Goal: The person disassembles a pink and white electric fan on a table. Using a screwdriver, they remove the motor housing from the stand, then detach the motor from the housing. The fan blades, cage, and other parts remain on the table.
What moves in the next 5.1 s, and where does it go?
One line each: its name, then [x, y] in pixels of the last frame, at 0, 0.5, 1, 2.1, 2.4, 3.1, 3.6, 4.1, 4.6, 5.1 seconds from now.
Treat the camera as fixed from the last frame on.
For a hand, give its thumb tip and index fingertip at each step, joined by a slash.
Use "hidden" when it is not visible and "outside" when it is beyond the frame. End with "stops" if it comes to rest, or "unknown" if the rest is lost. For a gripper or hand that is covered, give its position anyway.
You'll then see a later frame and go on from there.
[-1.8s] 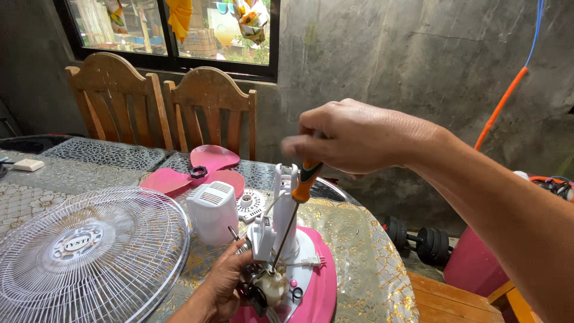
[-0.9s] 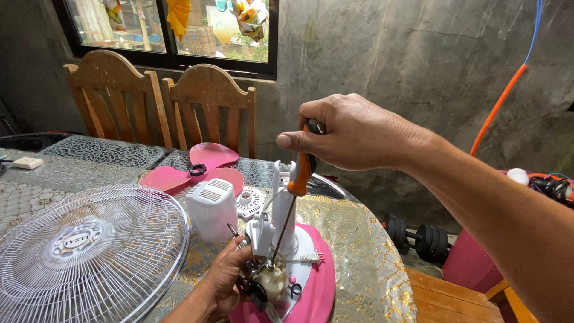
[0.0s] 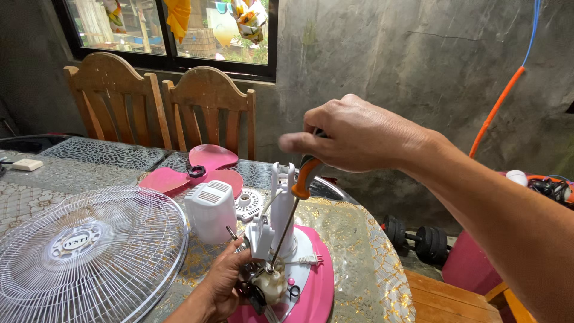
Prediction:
orange and grey screwdriver: [299, 196] [294, 196] [296, 179] [316, 143] [312, 165] [317, 191] [326, 195] [329, 207] [343, 222] [349, 241]
metal fan motor with cream gearbox: [262, 280] [261, 279] [260, 268] [274, 245] [270, 261] [266, 276] [243, 265] [230, 256] stops
white plastic motor mounting bracket: [260, 238] [258, 237] [255, 223] [276, 194] [272, 212] [268, 230] [265, 226] [263, 223] [270, 227] [274, 229]
left hand: [261, 247]/[260, 237] [260, 247]/[260, 240] [260, 235]/[268, 237] [277, 215]/[277, 211] [273, 231]/[274, 230] [268, 246]/[270, 239] [255, 239]/[250, 223] [245, 233]/[242, 219] [251, 239]/[246, 223] [254, 242]/[247, 225]
right hand: [282, 152]/[318, 151] [297, 170]/[293, 151] [288, 141]/[307, 123] [316, 86]/[325, 83] [312, 116]/[312, 110] [318, 146]/[332, 145] [336, 143]/[343, 165] [352, 186]/[348, 186] [371, 200]/[368, 204] [382, 231]/[375, 227]

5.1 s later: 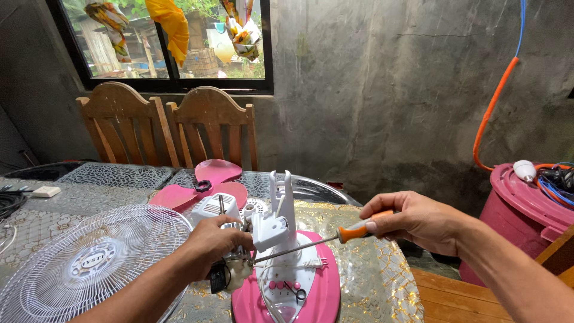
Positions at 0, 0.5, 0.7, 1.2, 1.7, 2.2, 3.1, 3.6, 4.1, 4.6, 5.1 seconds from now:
orange and grey screwdriver: [339, 236] [340, 242] [340, 236] [337, 232] [337, 240] [337, 239] [350, 266] [285, 244] [281, 301] outside [311, 320]
metal fan motor with cream gearbox: [231, 258] [231, 262] [232, 264] [231, 263] [229, 262] [229, 262] [267, 278] [261, 277] [248, 277] [254, 280] [255, 281]
white plastic motor mounting bracket: [270, 231] [269, 233] [270, 233] [271, 232] [269, 232] [269, 231] [263, 232] [258, 231] [252, 230] [251, 235] [254, 235]
left hand: [250, 244]/[245, 229] [251, 246]/[245, 229] [252, 246]/[246, 230] [253, 244]/[246, 230] [250, 246]/[243, 228] [250, 247]/[245, 229] [265, 249]/[271, 249] [262, 244]/[263, 238] [253, 247]/[259, 238] [254, 250]/[263, 247] [249, 247]/[257, 245]
right hand: [368, 224]/[362, 221] [373, 221]/[366, 227] [370, 221]/[363, 214] [372, 209]/[365, 211] [373, 229]/[367, 224] [379, 238]/[381, 225] [303, 239]/[306, 241] [265, 260]/[272, 259] [261, 312]/[262, 294] outside outside

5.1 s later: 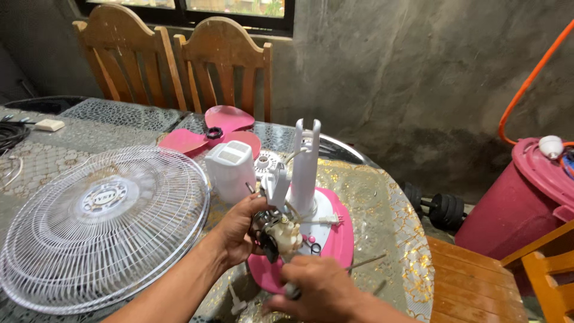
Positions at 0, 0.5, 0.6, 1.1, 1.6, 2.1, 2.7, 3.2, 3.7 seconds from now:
orange and grey screwdriver: [332, 275] [353, 239] [353, 235] [351, 236] [348, 239] [344, 229] [343, 232] [353, 230] [346, 233]
metal fan motor with cream gearbox: [276, 232] [286, 227] [288, 225] [285, 229] [281, 234] [278, 239] [270, 239] [272, 238] [268, 236]
white plastic motor mounting bracket: [277, 187] [296, 178] [300, 176] [306, 173] [307, 173] [311, 166] stops
left hand: [273, 199]/[279, 197] [281, 197]/[287, 185] [282, 199]/[285, 184] [280, 204]/[280, 193] [276, 211]/[274, 199] [269, 213]/[275, 207] [252, 223]/[255, 208] [254, 223]/[258, 206] [249, 220]/[256, 203]
right hand: [270, 313]/[293, 291] [292, 183]/[299, 193] [298, 179]/[302, 192] [309, 173]/[311, 189] [311, 173]/[316, 196] [319, 162]/[324, 183] [324, 164]/[330, 183] [332, 164]/[339, 180] [329, 165]/[334, 182]

